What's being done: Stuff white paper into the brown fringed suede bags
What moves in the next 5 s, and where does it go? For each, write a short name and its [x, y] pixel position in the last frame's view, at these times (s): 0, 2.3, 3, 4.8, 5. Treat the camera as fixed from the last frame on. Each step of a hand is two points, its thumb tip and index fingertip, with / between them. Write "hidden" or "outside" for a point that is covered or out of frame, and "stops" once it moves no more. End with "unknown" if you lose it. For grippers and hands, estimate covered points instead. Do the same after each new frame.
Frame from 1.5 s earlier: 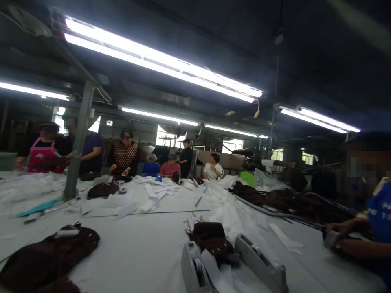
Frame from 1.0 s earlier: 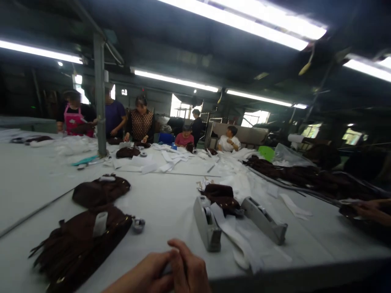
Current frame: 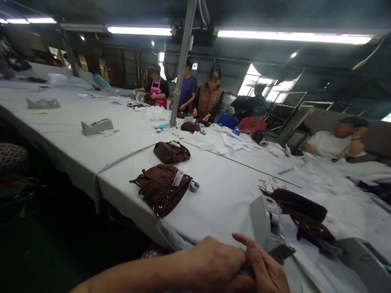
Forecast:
white paper wad: [246, 269] [216, 244] [222, 222] [201, 201] [197, 195]
left hand: [260, 289]/[245, 266] [224, 254]/[226, 253] [227, 213]/[231, 210] [195, 194]/[202, 191] [190, 187]/[196, 184]

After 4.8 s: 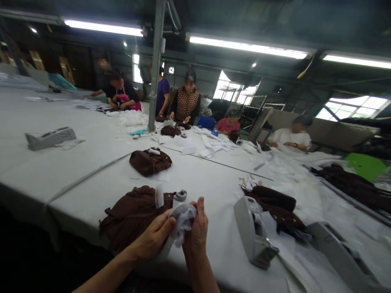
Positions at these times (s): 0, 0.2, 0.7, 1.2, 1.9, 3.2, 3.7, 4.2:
white paper wad: [182, 221] [177, 215] [180, 216] [183, 221] [185, 219] [182, 230] [181, 223] [183, 239]
left hand: [174, 216]/[183, 208] [169, 207]/[176, 200] [172, 207]/[179, 202] [174, 213]/[183, 207] [174, 213]/[184, 209] [182, 223]/[187, 227] [175, 215]/[178, 225] [181, 219]/[187, 221]
right hand: [203, 199]/[190, 206] [184, 209]/[184, 195] [184, 223]/[185, 197] [182, 228]/[193, 194] [182, 233]/[194, 199] [193, 204]/[184, 212] [181, 224]/[181, 210] [188, 216]/[186, 220]

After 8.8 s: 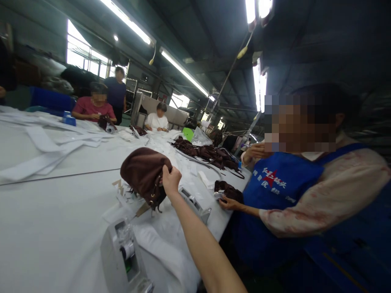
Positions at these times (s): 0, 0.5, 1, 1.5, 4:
brown fringed suede bag: [145, 174] [108, 185] [42, 204] stops

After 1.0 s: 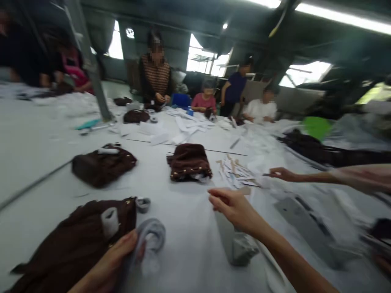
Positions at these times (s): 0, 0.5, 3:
white paper wad: [148, 244] outside [154, 289]
left hand: [137, 235]/[139, 249] outside [139, 292]/outside
right hand: [205, 196]/[202, 192] outside [155, 239]/[163, 196]

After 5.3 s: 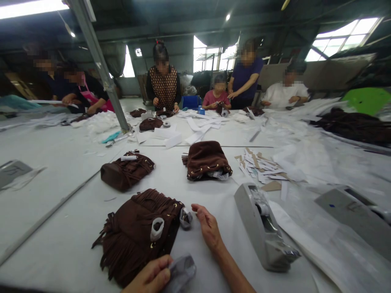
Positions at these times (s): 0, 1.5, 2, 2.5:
brown fringed suede bag: [139, 234] [139, 234] [124, 237] [136, 229]
small paper-wrapped roll: [186, 217] [163, 218] hidden hidden
right hand: [198, 212]/[191, 207] [161, 228]/[156, 210] [159, 214]/[154, 204] [189, 213]/[186, 196]

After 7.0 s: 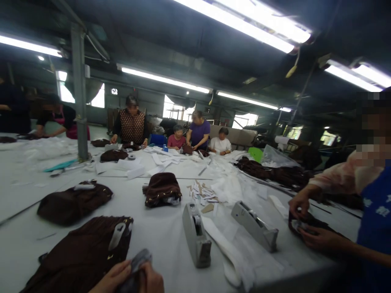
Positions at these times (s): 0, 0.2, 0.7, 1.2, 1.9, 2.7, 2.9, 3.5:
white paper wad: hidden [139, 252] [140, 254] [144, 251] [145, 261] [147, 267] [145, 277] [141, 271]
brown cardboard strip: hidden [165, 239] [148, 265] hidden hidden [142, 250] [140, 256] [138, 247]

